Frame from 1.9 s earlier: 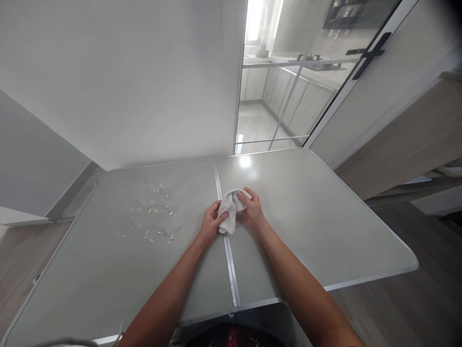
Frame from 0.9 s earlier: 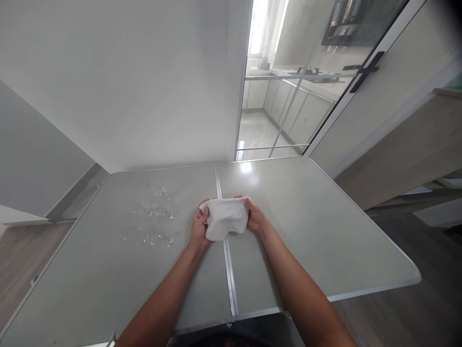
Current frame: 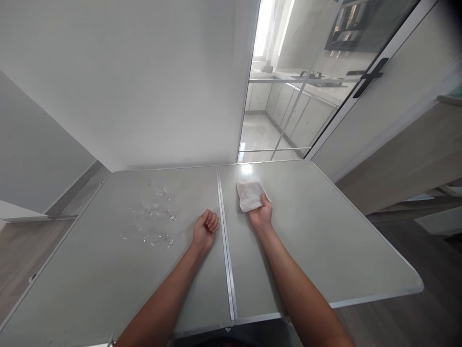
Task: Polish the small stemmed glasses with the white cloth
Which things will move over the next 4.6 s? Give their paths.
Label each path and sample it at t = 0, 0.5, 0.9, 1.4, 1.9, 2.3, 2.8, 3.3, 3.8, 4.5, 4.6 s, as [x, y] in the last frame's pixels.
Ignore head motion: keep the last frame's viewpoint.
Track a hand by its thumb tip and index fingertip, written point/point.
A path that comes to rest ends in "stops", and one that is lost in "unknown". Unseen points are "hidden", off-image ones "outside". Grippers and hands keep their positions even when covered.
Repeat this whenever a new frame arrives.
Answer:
white cloth: [250, 196] [248, 195] [244, 198] [240, 201] [234, 209] [226, 220] [228, 212] [228, 213] [227, 212] [230, 215] [235, 213]
small clear stemmed glass: [164, 238] [164, 238] [165, 247] [198, 222] [215, 212] [220, 222] [222, 214] [222, 215] [222, 215] [224, 217] [226, 215]
left hand: [209, 209]/[206, 225] [218, 238]/[216, 243] [172, 251]/[153, 248] [203, 231]/[196, 220] [217, 222]/[212, 210] [217, 228]/[212, 217] [219, 227]/[215, 213] [222, 225]/[218, 212] stops
right hand: [264, 191]/[259, 185] [261, 192]/[256, 186] [258, 192]/[253, 187] [254, 193]/[248, 190] [239, 202]/[238, 204] [229, 221]/[224, 202] [232, 215]/[228, 199] [232, 215]/[224, 201] [231, 215]/[222, 204] [237, 207]/[227, 206] [243, 204]/[232, 200]

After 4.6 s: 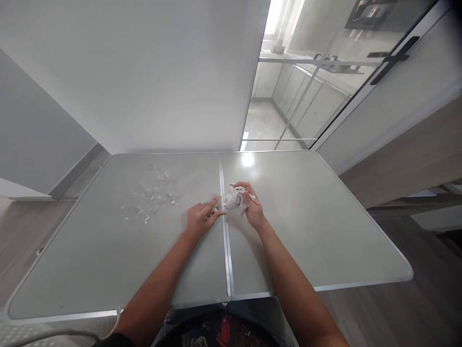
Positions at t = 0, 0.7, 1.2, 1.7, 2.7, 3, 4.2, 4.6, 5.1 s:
white cloth: [236, 200] [228, 200] [229, 196] [234, 195] [241, 190] [224, 198] [234, 187] [233, 203] [232, 186]
left hand: [223, 213]/[219, 199] [224, 211]/[219, 199] [224, 211]/[217, 210] [224, 211]/[218, 208] [221, 207]/[215, 213] [221, 206]/[220, 218] [225, 213]/[224, 215] [226, 213]/[226, 216] [220, 212]/[219, 217]
right hand: [245, 191]/[234, 187] [231, 200]/[225, 189] [238, 195]/[231, 184] [242, 191]/[233, 184] [264, 182]/[249, 176] [247, 186]/[228, 185] [226, 209]/[217, 204] [251, 187]/[232, 191] [212, 212]/[206, 203]

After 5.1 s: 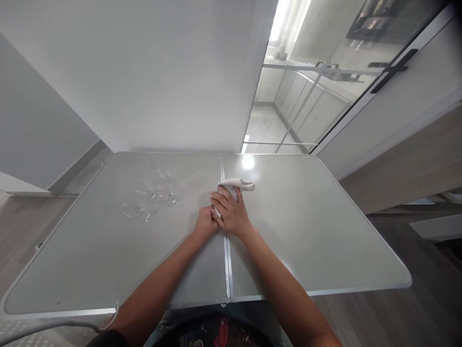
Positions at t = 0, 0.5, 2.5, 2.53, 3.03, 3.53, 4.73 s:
white cloth: [234, 187] [240, 201] [218, 223] [218, 223] [220, 224] hidden [224, 227]
small clear stemmed glass: [235, 208] [235, 210] [213, 200] [213, 200] [213, 200] [211, 199] [209, 199]
left hand: [221, 213]/[220, 217] [229, 217]/[229, 219] [204, 197]/[211, 190] [204, 197]/[210, 190] [206, 198]/[211, 191] [204, 199]/[209, 190] [208, 204]/[208, 190]
right hand: [214, 212]/[207, 203] [246, 187]/[233, 199] [218, 209]/[217, 216] stops

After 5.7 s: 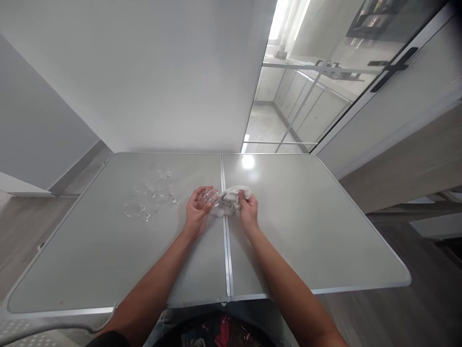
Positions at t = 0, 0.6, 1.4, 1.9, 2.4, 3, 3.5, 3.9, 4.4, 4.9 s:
white cloth: [234, 200] [225, 203] [222, 209] [222, 206] [225, 207] [223, 209] [227, 213] [231, 202] [259, 205] [258, 204]
small clear stemmed glass: [212, 200] [205, 206] [202, 203] [202, 204] [203, 204] [201, 203] [207, 201] [218, 206] [274, 182] [271, 182]
left hand: [210, 204]/[204, 189] [220, 205]/[212, 200] [216, 202]/[209, 202] [215, 201]/[208, 202] [217, 202]/[210, 202] [213, 199]/[205, 200] [217, 201]/[212, 199] [225, 209]/[221, 203] [221, 203]/[219, 201] [222, 205]/[221, 204]
right hand: [240, 193]/[236, 195] [228, 196]/[224, 194] [229, 197]/[226, 197] [230, 197]/[227, 196] [232, 195]/[229, 196] [230, 198]/[228, 199] [225, 205]/[223, 208] [225, 210]/[221, 211] [264, 184]/[261, 188] [262, 183]/[259, 182]

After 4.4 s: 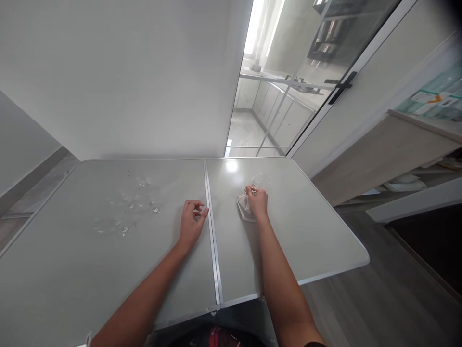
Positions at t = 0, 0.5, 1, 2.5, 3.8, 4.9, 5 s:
white cloth: [244, 207] [243, 207] [243, 204] [229, 226] [220, 208] [228, 204] [226, 204]
small clear stemmed glass: [256, 184] [254, 184] [249, 182] [245, 186] stops
small clear stemmed glass: [151, 206] [151, 206] [151, 206] [149, 203] [210, 210] [220, 206] [219, 207]
left hand: [206, 209]/[204, 207] [208, 210]/[207, 209] [208, 210]/[207, 211] [162, 199]/[135, 195] [210, 220]/[206, 204] [209, 213]/[209, 211] [211, 215]/[210, 216]
right hand: [248, 186]/[245, 190] [246, 186]/[243, 185] [245, 185]/[243, 188] [243, 221]/[243, 215] [218, 212]/[222, 188] [231, 198]/[230, 187] [230, 198]/[228, 188]

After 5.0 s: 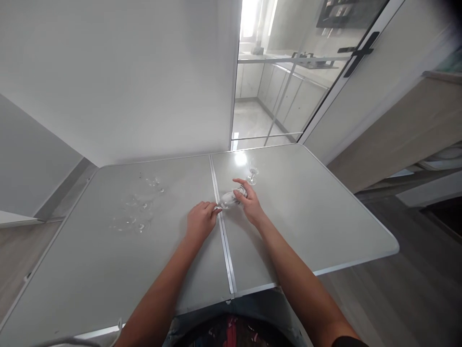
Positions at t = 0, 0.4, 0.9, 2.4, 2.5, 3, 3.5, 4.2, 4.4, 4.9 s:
white cloth: [233, 198] [235, 205] [235, 201] [226, 200] [228, 197] [233, 197] [230, 199] [234, 200] [234, 208] [225, 208]
small clear stemmed glass: [227, 201] [228, 209] [227, 205] [219, 195] [222, 194] [227, 208] [221, 195] [230, 207] [232, 202] [217, 199]
left hand: [219, 210]/[219, 211] [219, 212]/[220, 223] [221, 212]/[219, 220] [213, 202]/[217, 210] [214, 202]/[218, 210] [223, 217]/[222, 222] [215, 204]/[219, 210] [226, 215]/[223, 225] [224, 211]/[223, 223] [218, 206]/[218, 205]
right hand: [236, 192]/[234, 181] [238, 210]/[227, 195] [232, 201]/[225, 188] [236, 194]/[224, 195] [237, 195]/[223, 193] [231, 205]/[223, 206] [232, 199]/[228, 183] [232, 194]/[226, 202] [245, 187]/[228, 193] [228, 197]/[218, 193]

